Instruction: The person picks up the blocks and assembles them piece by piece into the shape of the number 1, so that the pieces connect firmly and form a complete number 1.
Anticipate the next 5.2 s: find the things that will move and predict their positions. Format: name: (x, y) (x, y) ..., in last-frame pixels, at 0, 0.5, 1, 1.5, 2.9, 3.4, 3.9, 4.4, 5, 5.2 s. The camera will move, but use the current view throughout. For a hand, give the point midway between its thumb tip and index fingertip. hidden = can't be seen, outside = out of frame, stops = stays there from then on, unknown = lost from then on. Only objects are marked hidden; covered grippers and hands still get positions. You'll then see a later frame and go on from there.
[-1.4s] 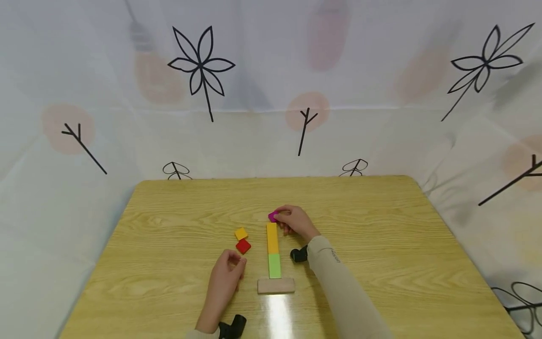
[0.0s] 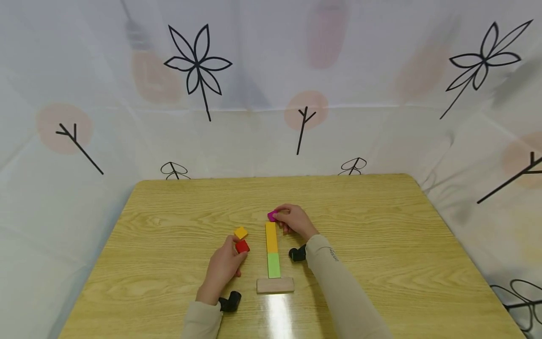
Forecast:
red cube: (242, 247) (242, 248) (243, 245) (248, 232) (262, 216) stops
left hand: (251, 248) (250, 249) (250, 247) (255, 235) (267, 219) stops

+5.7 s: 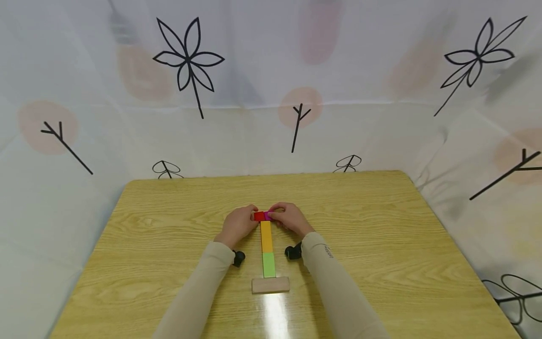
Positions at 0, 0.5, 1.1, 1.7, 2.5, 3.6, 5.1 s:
left hand: (264, 217) (262, 216) (253, 213) (241, 220) (242, 229) stops

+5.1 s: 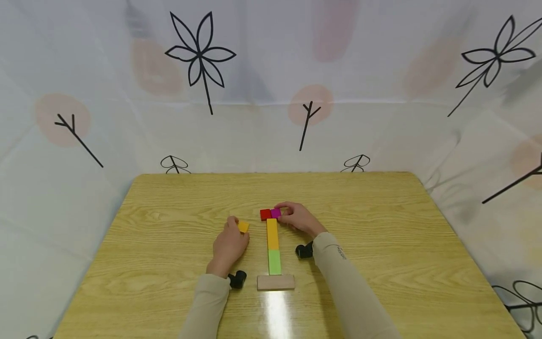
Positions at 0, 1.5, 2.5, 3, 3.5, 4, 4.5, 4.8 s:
yellow cube: (243, 226) (252, 218) stops
left hand: (249, 228) (260, 219) stops

